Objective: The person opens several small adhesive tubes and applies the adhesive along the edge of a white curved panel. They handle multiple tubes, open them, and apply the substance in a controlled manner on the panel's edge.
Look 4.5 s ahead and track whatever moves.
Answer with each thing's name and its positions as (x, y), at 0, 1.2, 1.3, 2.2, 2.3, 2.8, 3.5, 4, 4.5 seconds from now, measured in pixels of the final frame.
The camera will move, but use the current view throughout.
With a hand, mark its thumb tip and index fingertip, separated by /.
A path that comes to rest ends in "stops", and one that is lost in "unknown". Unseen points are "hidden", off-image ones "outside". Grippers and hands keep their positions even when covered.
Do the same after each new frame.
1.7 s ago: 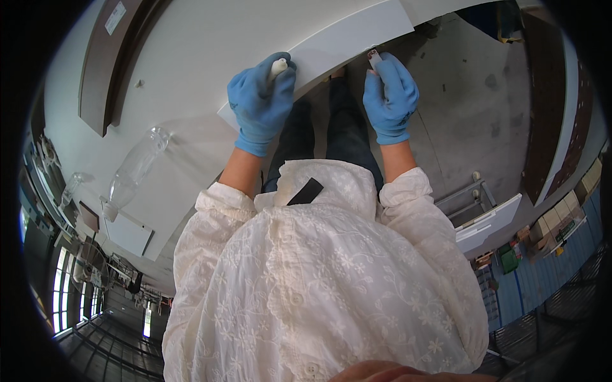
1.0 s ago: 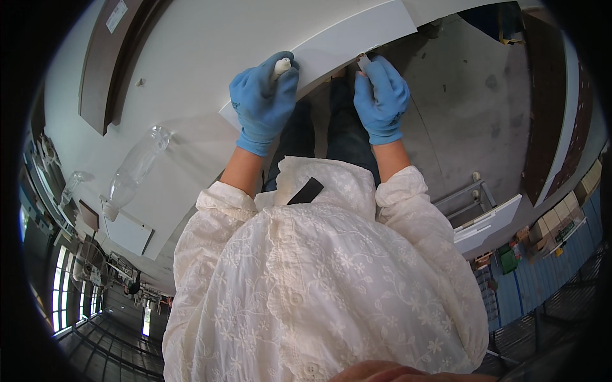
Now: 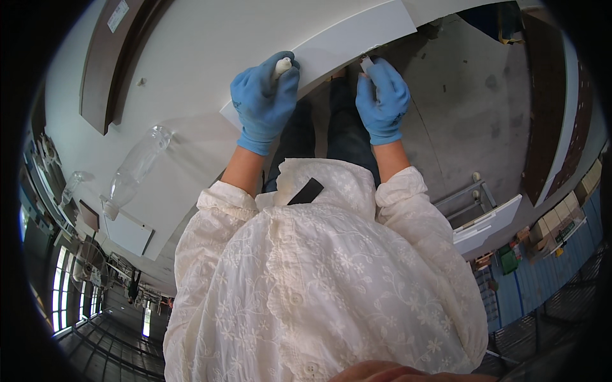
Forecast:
flat white plastic scraper: (368, 68) (385, 63) (389, 61) (370, 93) (369, 92) (387, 74) (370, 61) (373, 65) (368, 66)
left hand: (295, 68)/(290, 58) (294, 69)/(290, 59) (294, 69)/(290, 59) (296, 67)/(290, 57) (288, 65)/(288, 54) (289, 72)/(283, 62) (287, 73)/(282, 63) (281, 72)/(278, 61) (289, 72)/(281, 64)
right hand: (364, 72)/(367, 71) (382, 68)/(384, 65) (387, 67)/(391, 64) (379, 70)/(361, 59) (379, 68)/(358, 57) (378, 75)/(386, 63) (367, 67)/(367, 64) (368, 72)/(372, 65) (363, 75)/(366, 68)

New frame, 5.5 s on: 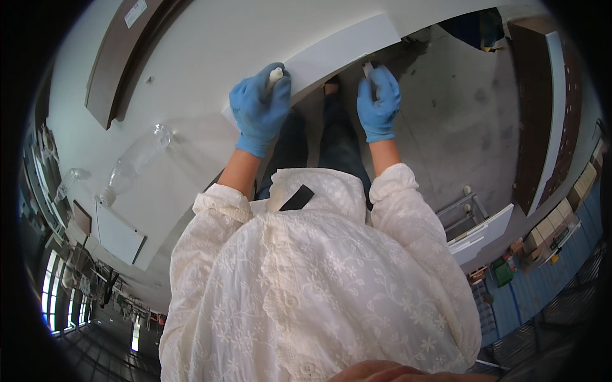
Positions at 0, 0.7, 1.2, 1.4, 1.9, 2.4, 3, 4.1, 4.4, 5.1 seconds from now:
white curved panel: (313, 62) (314, 66) (314, 82) (321, 80) (327, 68) (309, 65) (309, 65) (309, 65) (309, 65) (311, 70)
small white adhesive tube: (274, 77) (269, 71) (251, 63) (252, 60) (239, 65) (150, 156) (129, 195) (218, 197) (219, 178) hidden
flat white plastic scraper: (369, 74) (424, 32) outside hidden hidden hidden hidden hidden hidden hidden
tiny white tube cap: (150, 79) (150, 79) (150, 79) (150, 79) (150, 79) (152, 98) (158, 136) hidden hidden hidden
left hand: (286, 77)/(280, 69) (281, 74)/(275, 66) (265, 60)/(257, 57) (268, 54)/(257, 54) (258, 48)/(253, 45) (161, 141)/(167, 122) (139, 175)/(155, 153) (236, 193)/(237, 185) (242, 168)/(248, 160) (310, 95)/(280, 52)
right hand: (369, 76)/(368, 72) (433, 13)/(425, 2) outside unknown

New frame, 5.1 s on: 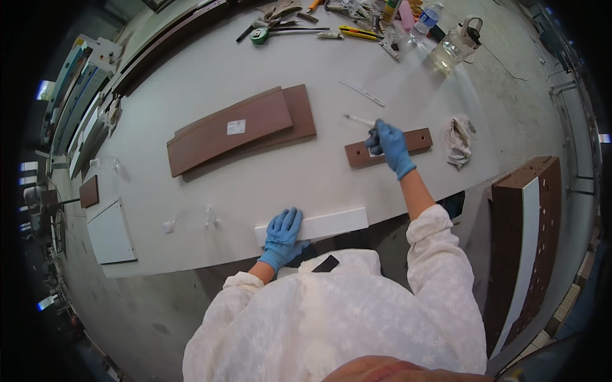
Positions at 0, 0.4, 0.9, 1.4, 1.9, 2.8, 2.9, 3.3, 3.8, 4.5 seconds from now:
white curved panel: (313, 227) (324, 200) (327, 195) stops
small white adhesive tube: (363, 121) (386, 70) stops
flat white plastic scraper: (362, 93) (362, 93) (359, 91) (355, 90) (351, 88) (301, 157) (291, 165) (288, 203) (291, 239) (298, 214)
stained grey rag: (284, 10) (284, 10) (284, 10) (281, 8) (254, 77) (278, 112) (271, 112) (257, 159) (277, 187) (287, 193)
left hand: (306, 243)/(300, 212) (320, 219)/(309, 190) (291, 42)/(281, 31) (288, 24)/(277, 21) (220, 106)/(219, 96) (271, 137)/(265, 122) (271, 137)/(267, 122) (258, 173)/(257, 136) (271, 192)/(277, 180) (278, 184)/(283, 175)
right hand: (378, 119)/(370, 133) (390, 74)/(394, 85) (336, 85)/(341, 70) (336, 84)/(342, 70) (358, 92)/(363, 82) (292, 134)/(291, 134) (282, 140)/(280, 137) (275, 179)/(274, 174) (279, 212)/(283, 209) (296, 212)/(300, 212)

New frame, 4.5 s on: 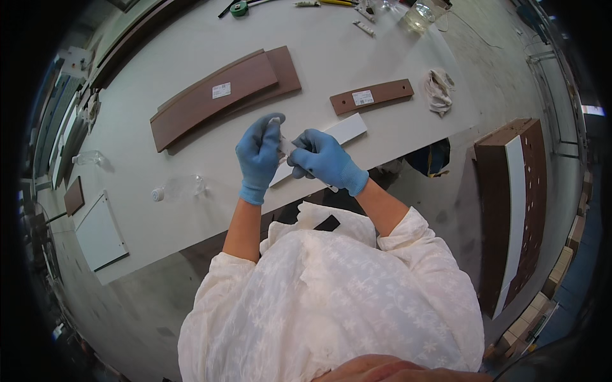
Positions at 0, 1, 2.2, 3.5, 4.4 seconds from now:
white curved panel: (330, 138) (330, 138) (330, 138) (318, 148) (318, 148)
small white adhesive tube: (364, 28) (363, 24) (322, 174) (344, 146) (400, 137)
flat white plastic scraper: (295, 152) (339, 35) hidden hidden hidden
stained grey rag: (280, 137) (244, 107) (296, 201) hidden hidden
left hand: (271, 127)/(275, 119) (244, 115)/(234, 108) (301, 178)/(309, 177) (294, 145)/(290, 141) (292, 146)/(290, 143)
right hand: (292, 152)/(295, 153) (367, 32)/(370, 28) (322, 188)/(328, 161) (338, 151)/(340, 150) (390, 136)/(391, 133)

